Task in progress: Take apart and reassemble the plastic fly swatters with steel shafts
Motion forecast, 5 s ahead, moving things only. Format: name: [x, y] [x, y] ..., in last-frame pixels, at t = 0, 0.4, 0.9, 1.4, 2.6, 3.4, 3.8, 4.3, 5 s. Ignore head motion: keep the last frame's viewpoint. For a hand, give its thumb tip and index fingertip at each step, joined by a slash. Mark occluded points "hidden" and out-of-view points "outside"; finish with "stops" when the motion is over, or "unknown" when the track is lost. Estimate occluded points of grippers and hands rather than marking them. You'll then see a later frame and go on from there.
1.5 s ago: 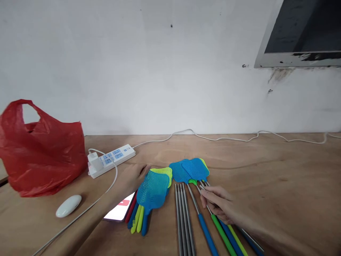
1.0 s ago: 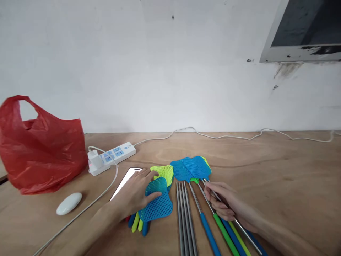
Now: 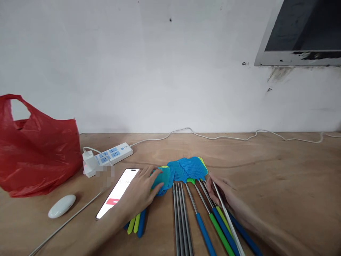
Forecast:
steel shaft: [226, 215] [197, 214] [190, 219] stops
blue swatter head: [178, 171] [178, 171] [178, 171] [181, 170] [229, 157] [221, 190] [242, 201] [236, 201] [234, 199]
steel shaft: [192, 198] [192, 198] [192, 198] [198, 197] [207, 183] [192, 203] [205, 206] [197, 206] [197, 201]
blue handle grip: [206, 235] [206, 235] [206, 235] [221, 245] [183, 208] [161, 211] [130, 210] [149, 214] [151, 203]
left hand: [161, 182]/[164, 174] [164, 193]/[167, 184] [165, 194]/[169, 185] [167, 207]/[168, 186] [170, 195]/[170, 201] [168, 209]/[163, 222] [130, 208]/[136, 206] [155, 214]/[150, 226] [151, 201]/[143, 213]
right hand: [207, 173]/[208, 191] [191, 193]/[192, 175] [195, 204]/[187, 186] [203, 207]/[193, 190] [212, 176]/[202, 182] [209, 199]/[198, 188] [237, 204]/[231, 200] [231, 206]/[227, 203] [229, 203]/[225, 201]

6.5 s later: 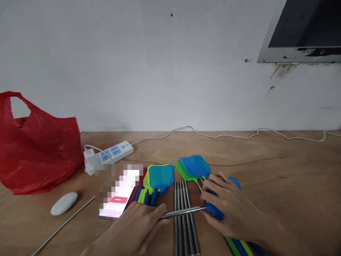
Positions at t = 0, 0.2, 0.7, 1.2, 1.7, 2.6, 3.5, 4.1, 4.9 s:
blue swatter head: [223, 198] [229, 188] [219, 188] [210, 204] [244, 182] [176, 175] [173, 178] [160, 175] [160, 176]
steel shaft: [182, 212] [179, 211] [175, 208] [180, 220] [164, 210] [152, 211] [201, 186] [211, 197] [200, 224]
left hand: [165, 220]/[160, 230] [168, 218]/[163, 227] [160, 221]/[158, 227] [183, 222]/[181, 230] [160, 214]/[160, 225] [167, 185]/[161, 196] [172, 197]/[175, 180] [167, 196]/[168, 183] [165, 194]/[167, 185]
right hand: [202, 207]/[203, 206] [196, 211]/[193, 202] [216, 181]/[213, 183] [206, 197]/[200, 193] [243, 173]/[242, 179] [182, 175]/[182, 175] [198, 187]/[195, 194] [202, 184]/[209, 196] [207, 192]/[205, 191]

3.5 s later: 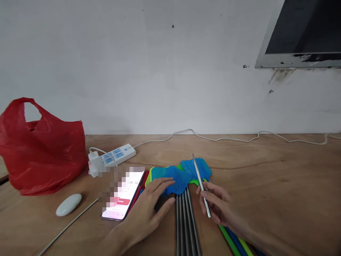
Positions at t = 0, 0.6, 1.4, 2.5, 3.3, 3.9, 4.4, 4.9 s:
blue swatter head: [175, 179] [162, 177] stops
steel shaft: [201, 186] [211, 196] [195, 219] stops
green swatter head: [191, 179] [191, 179] [191, 179] [191, 179] [189, 166] [221, 158] [238, 179] [227, 178]
steel shaft: [206, 198] [206, 198] [206, 198] [206, 198] [209, 199] [214, 196] [199, 195] [192, 192]
green handle grip: [230, 241] [230, 241] [230, 241] [230, 241] [237, 239] [207, 231] [172, 203] [168, 197]
left hand: [173, 199]/[176, 182] [168, 198]/[169, 186] [167, 196]/[169, 187] [173, 204]/[178, 208] [169, 198]/[172, 203] [171, 199]/[174, 205] [176, 205]/[178, 201] [170, 200]/[171, 200]
right hand: [199, 189]/[196, 196] [203, 186]/[210, 198] [208, 194]/[207, 194] [203, 193]/[209, 196] [202, 190]/[210, 197] [211, 174]/[209, 187] [208, 181]/[196, 185] [216, 173]/[213, 180]

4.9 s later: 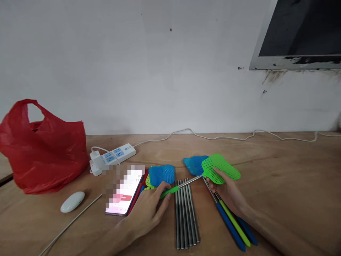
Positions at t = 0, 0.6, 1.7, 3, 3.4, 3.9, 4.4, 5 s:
green swatter head: [220, 169] [224, 165] [227, 165] [218, 173] [238, 162] [237, 163] [228, 163] [214, 173]
steel shaft: [190, 181] [190, 183] [192, 180] [186, 193] [193, 186] [192, 186] [190, 187] [183, 192]
green handle grip: [168, 192] [168, 196] [165, 197] [169, 205] [167, 203] stops
left hand: [170, 194]/[171, 195] [171, 197]/[172, 198] [171, 199]/[171, 198] [175, 205]/[172, 211] [173, 202]/[170, 207] [172, 201]/[171, 204] [171, 201]/[171, 205] [174, 202]/[172, 207]
right hand: [212, 168]/[210, 175] [220, 163]/[219, 171] [220, 163]/[223, 175] [210, 173]/[202, 181] [229, 159]/[233, 170] [224, 163]/[229, 177] [218, 165]/[222, 177] [202, 178]/[196, 186]

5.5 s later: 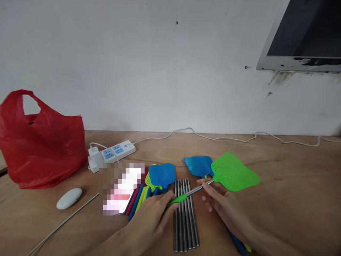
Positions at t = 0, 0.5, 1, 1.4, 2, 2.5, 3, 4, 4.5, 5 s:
green swatter head: [234, 172] [237, 156] [212, 153] [194, 160] [176, 182] [173, 193] [183, 182] [164, 174] stops
steel shaft: [199, 188] [212, 194] [228, 206] [230, 209] [209, 197] [228, 199] [233, 209] [232, 211] [216, 204] [198, 213]
green handle grip: [176, 201] [162, 194] [154, 194] [152, 196] [151, 214] stops
left hand: [177, 204]/[177, 209] [164, 197]/[160, 204] [155, 196]/[142, 210] [154, 198]/[141, 214] [158, 183]/[171, 169] [164, 177]/[161, 189] [165, 178]/[166, 167] [161, 178]/[161, 174] [160, 180]/[164, 179] [168, 200]/[173, 201]
right hand: [204, 183]/[201, 184] [217, 171]/[215, 181] [216, 170]/[210, 182] [207, 174]/[209, 189] [199, 191]/[213, 210] [203, 182]/[203, 192] [205, 186]/[196, 188] [215, 173]/[208, 189] [205, 180]/[202, 173] [205, 195]/[197, 192]

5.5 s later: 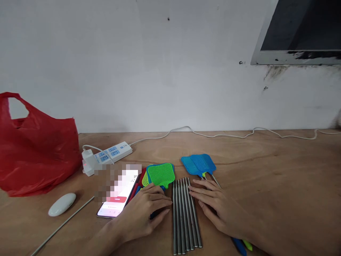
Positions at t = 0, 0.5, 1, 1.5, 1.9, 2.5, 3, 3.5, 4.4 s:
blue fly swatter: [226, 199] [226, 199] [223, 198] [224, 194] [215, 193] [188, 192] [186, 194] [192, 204] [186, 202]
left hand: [168, 210]/[175, 211] [169, 209]/[171, 215] [169, 208]/[169, 216] [168, 206]/[167, 215] [167, 205]/[165, 215] [177, 228]/[182, 212] [173, 218]/[175, 209] [173, 229]/[177, 228] [159, 219]/[165, 218]
right hand: [202, 203]/[187, 194] [213, 184]/[209, 183] [219, 183]/[216, 178] [212, 172]/[213, 164] [213, 173]/[205, 170] [203, 203]/[194, 178] [208, 190]/[198, 181] [213, 193]/[206, 194] [213, 191]/[205, 186]

